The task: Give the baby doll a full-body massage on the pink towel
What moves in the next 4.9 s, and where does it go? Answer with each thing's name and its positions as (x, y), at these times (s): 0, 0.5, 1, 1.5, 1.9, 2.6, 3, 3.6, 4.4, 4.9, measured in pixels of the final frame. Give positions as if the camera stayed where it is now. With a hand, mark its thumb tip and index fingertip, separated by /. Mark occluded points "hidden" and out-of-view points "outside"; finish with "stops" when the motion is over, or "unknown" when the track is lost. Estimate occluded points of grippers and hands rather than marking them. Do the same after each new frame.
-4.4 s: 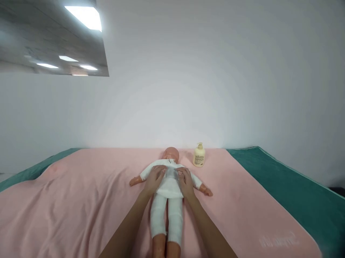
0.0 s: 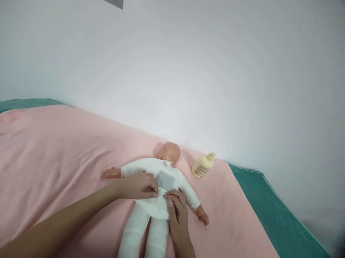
left hand: (157, 194)/(157, 199) (158, 191)/(160, 195) (160, 181)/(166, 173) (160, 182)/(165, 174) (159, 182)/(165, 169) (159, 181)/(164, 168) (159, 181)/(164, 168) (152, 214)/(154, 211) (154, 205)/(159, 207) (160, 197)/(160, 201)
right hand: (171, 200)/(164, 197) (169, 199)/(164, 194) (181, 182)/(174, 180) (169, 171)/(164, 177) (171, 174)/(166, 172) (168, 174)/(165, 169) (172, 175)/(168, 170) (170, 215)/(159, 212) (168, 205)/(160, 203) (170, 205)/(164, 201)

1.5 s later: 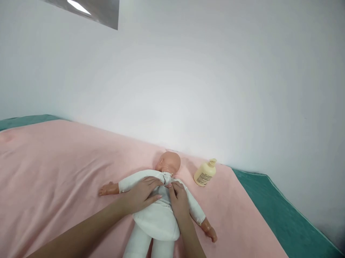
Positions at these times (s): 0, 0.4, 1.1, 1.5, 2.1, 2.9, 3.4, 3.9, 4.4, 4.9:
baby doll with white cloth body: (161, 204) (160, 205) (159, 206) (160, 206) (162, 211) (161, 212) (162, 212) (162, 211) (161, 211) (161, 205)
left hand: (161, 196)/(166, 186) (160, 196)/(166, 181) (160, 195)/(165, 180) (160, 195)/(165, 179) (153, 236)/(156, 231) (155, 225)/(160, 226) (161, 214)/(162, 218) (162, 212)/(162, 216) (163, 206)/(163, 211) (159, 190)/(161, 186)
right hand: (170, 183)/(166, 190) (172, 186)/(167, 184) (169, 186)/(166, 180) (173, 187)/(169, 181) (173, 235)/(161, 232) (171, 223)/(162, 221) (173, 223)/(166, 217) (171, 220)/(165, 215) (170, 218)/(166, 209) (177, 182)/(171, 185)

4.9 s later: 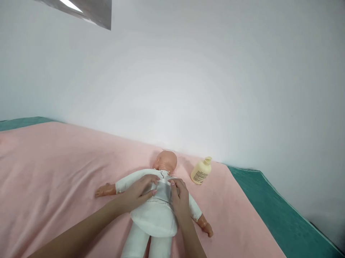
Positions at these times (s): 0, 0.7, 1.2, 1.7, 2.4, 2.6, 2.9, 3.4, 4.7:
left hand: (155, 189)/(158, 185) (157, 194)/(162, 179) (157, 194)/(162, 181) (157, 193)/(162, 177) (157, 196)/(161, 195) (155, 226)/(157, 228) (154, 229)/(156, 230) (154, 222)/(158, 221) (156, 203)/(156, 208)
right hand: (173, 181)/(167, 183) (169, 184)/(164, 182) (168, 184)/(162, 184) (167, 184)/(163, 179) (178, 205)/(170, 200) (173, 228)/(162, 227) (165, 222)/(155, 228) (170, 218)/(161, 217) (167, 214)/(163, 206)

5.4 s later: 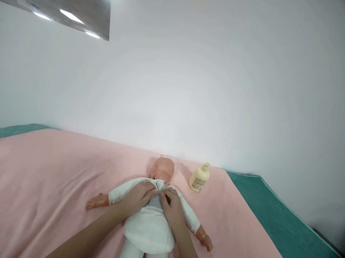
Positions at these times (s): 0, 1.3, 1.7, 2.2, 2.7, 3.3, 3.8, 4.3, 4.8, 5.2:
left hand: (159, 188)/(158, 195) (158, 192)/(159, 190) (158, 191)/(160, 188) (158, 191)/(160, 187) (157, 198)/(160, 198) (145, 248)/(151, 243) (143, 240)/(151, 234) (150, 223)/(154, 224) (152, 216)/(155, 219) (153, 213)/(155, 217)
right hand: (163, 191)/(160, 197) (163, 194)/(160, 188) (163, 194)/(162, 185) (167, 194)/(164, 187) (175, 213)/(165, 210) (160, 233)/(149, 239) (166, 225)/(158, 228) (168, 222)/(160, 222) (166, 222)/(160, 218) (163, 220)/(159, 217)

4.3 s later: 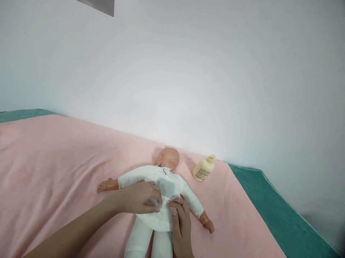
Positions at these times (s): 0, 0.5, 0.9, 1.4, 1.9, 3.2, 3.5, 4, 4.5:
left hand: (159, 208)/(162, 210) (160, 202)/(163, 205) (161, 199)/(162, 203) (161, 183)/(166, 175) (161, 187)/(166, 180) (161, 186)/(166, 180) (161, 186)/(166, 179) (162, 189)/(165, 189) (158, 230)/(157, 231)
right hand: (174, 208)/(167, 208) (172, 208)/(167, 204) (170, 206)/(166, 203) (172, 178)/(168, 181) (171, 183)/(167, 180) (168, 183)/(169, 174) (168, 183)/(167, 175) (180, 201)/(174, 195) (168, 220)/(161, 227)

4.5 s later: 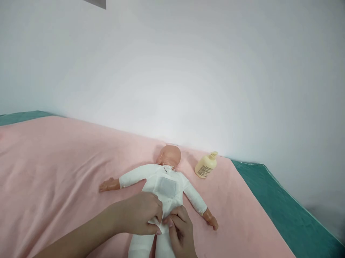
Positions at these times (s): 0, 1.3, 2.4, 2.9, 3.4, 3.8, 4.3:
left hand: (161, 229)/(160, 230) (161, 213)/(164, 209) (162, 182)/(161, 185) (163, 184)/(165, 178) (162, 186)/(166, 173) stops
right hand: (171, 219)/(164, 226) (172, 209)/(167, 204) (178, 182)/(174, 180) (173, 180)/(168, 182) (172, 182)/(169, 176) stops

